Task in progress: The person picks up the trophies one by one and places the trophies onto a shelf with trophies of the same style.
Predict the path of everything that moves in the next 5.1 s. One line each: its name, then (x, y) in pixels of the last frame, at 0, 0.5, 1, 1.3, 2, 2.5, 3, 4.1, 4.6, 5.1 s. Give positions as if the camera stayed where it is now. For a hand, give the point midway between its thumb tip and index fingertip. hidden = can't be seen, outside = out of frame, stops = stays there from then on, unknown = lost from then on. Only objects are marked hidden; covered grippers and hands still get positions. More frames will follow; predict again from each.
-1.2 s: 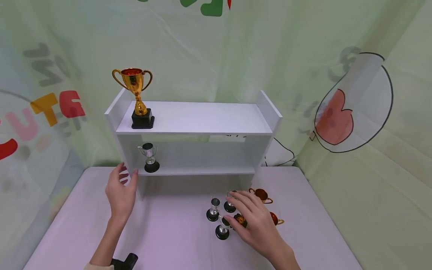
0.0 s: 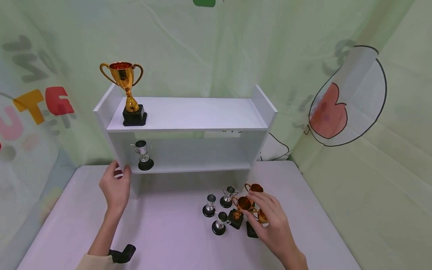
gold trophy with black base: (261, 220) (261, 220) (261, 220) (261, 220) (260, 218) (260, 219) (262, 220) (258, 220) (242, 207) (230, 197)
right hand: (255, 203) (265, 205) (269, 208) (270, 209) (272, 210) (271, 211) (274, 212) (273, 217) (261, 207) (248, 197)

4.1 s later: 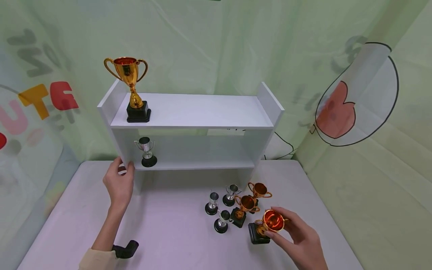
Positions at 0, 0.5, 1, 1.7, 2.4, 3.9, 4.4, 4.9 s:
gold trophy with black base: (267, 227) (254, 214) (241, 204) (227, 191) (215, 172) (198, 127) (193, 112) (186, 101)
right hand: (277, 217) (265, 207) (252, 197) (238, 184) (225, 161) (207, 110) (200, 93) (193, 78)

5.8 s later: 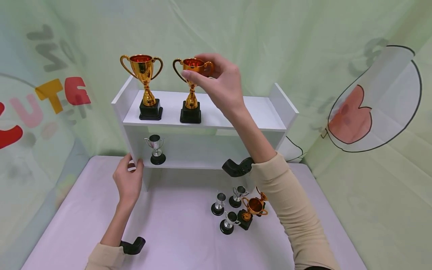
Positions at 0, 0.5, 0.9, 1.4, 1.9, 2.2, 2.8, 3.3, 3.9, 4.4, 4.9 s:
right hand: (199, 67) (198, 68) (200, 70) (208, 81) (220, 90) (227, 97) (237, 115) (244, 132) (252, 154) (258, 167) (259, 181)

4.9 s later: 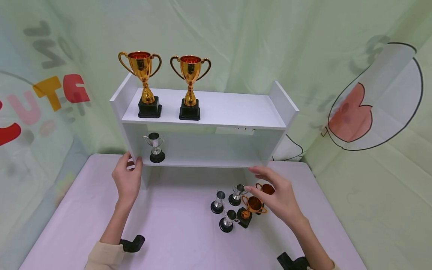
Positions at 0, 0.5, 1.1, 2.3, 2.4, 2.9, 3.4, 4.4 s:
gold trophy with black base: (250, 209) (250, 209) (250, 209) (250, 209) (250, 209) (254, 211) (257, 211) (259, 204)
right hand: (259, 179) (259, 190) (258, 198) (262, 204) (263, 204) (266, 205) (270, 204) (274, 197)

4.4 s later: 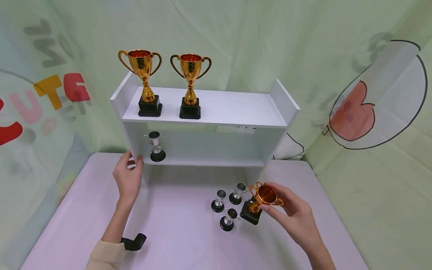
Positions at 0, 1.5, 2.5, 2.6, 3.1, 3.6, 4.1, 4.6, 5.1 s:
gold trophy with black base: (259, 203) (260, 166) (256, 133) (256, 129) (254, 112) (251, 100) (242, 92) (233, 89) (232, 88)
right hand: (274, 196) (279, 155) (274, 115) (275, 111) (270, 91) (266, 76) (256, 69) (248, 66) (247, 66)

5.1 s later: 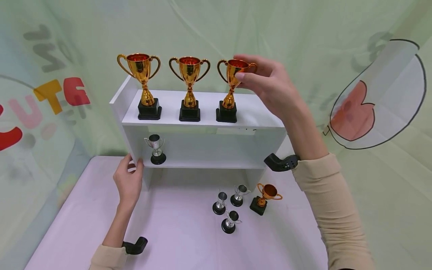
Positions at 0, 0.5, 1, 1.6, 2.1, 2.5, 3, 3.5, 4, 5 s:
right hand: (246, 68) (251, 78) (260, 89) (270, 124) (279, 152) (280, 169) (280, 183) (280, 186) (276, 189) (281, 191)

